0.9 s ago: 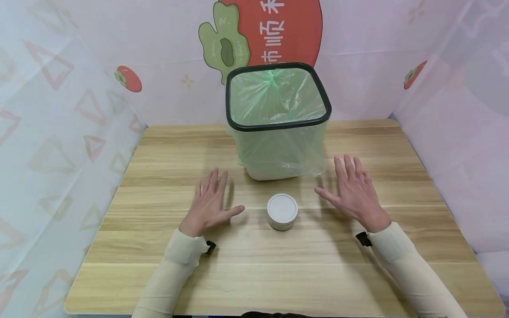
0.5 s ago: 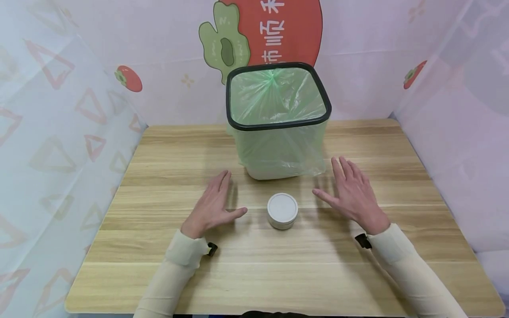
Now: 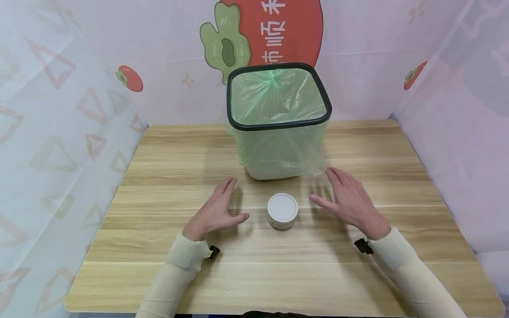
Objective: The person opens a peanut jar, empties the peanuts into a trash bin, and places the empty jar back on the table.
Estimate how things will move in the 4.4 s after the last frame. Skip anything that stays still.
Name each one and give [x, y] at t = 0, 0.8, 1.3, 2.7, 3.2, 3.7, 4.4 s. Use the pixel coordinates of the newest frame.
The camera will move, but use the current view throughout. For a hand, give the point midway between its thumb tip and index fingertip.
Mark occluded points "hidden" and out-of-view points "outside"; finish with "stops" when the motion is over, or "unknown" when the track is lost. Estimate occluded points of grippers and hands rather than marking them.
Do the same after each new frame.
clear peanut jar: [282, 223] [282, 223] [282, 223] [280, 222] [277, 220] [272, 216] [269, 212]
round white jar lid: [282, 208] [282, 208] [282, 208] [282, 207] [277, 206] [274, 201] [269, 198]
left hand: [238, 197] [254, 207] [264, 210] [275, 215] [276, 213] [275, 208] [273, 204]
right hand: [317, 183] [300, 193] [291, 201] [278, 211] [274, 210] [270, 206] [266, 202]

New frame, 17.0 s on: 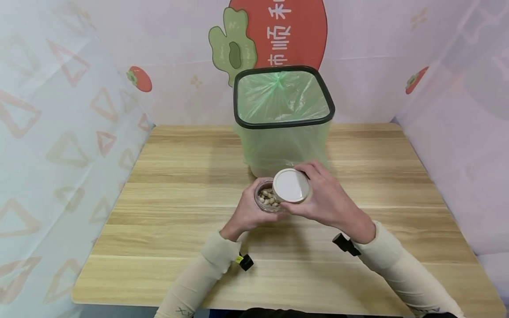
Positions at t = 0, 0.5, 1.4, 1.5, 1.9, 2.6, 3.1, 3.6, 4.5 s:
round white jar lid: [291, 185] [309, 183] [307, 197] [307, 198] [303, 206] [302, 210] stops
right hand: [286, 189] [303, 187] [302, 199] [302, 200] [300, 208] [300, 212] [300, 213] [300, 213] [297, 206]

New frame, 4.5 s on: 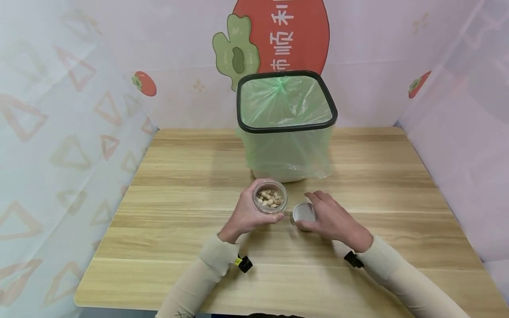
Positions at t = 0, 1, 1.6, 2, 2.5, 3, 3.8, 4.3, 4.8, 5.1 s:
clear peanut jar: [270, 198] [254, 184] [233, 161] [222, 146] [208, 125] [211, 114] [210, 88] [215, 79] [224, 70] [228, 65]
left hand: [277, 201] [261, 186] [242, 163] [231, 147] [219, 124] [221, 113] [219, 87] [224, 79] [232, 70] [232, 65]
right hand: [299, 209] [330, 159] [336, 117] [330, 98] [331, 103] [332, 104] [327, 106] stops

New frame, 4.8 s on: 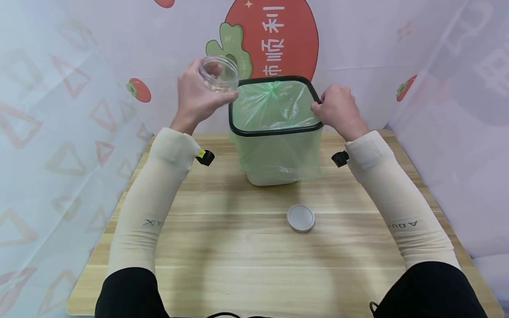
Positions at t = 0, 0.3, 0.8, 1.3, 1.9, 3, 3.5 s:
clear peanut jar: [216, 76] [220, 72] [231, 71] [239, 77] [243, 77] [249, 77] [252, 79]
left hand: [224, 76] [224, 71] [232, 72] [236, 76] [240, 76] [243, 63] [247, 61]

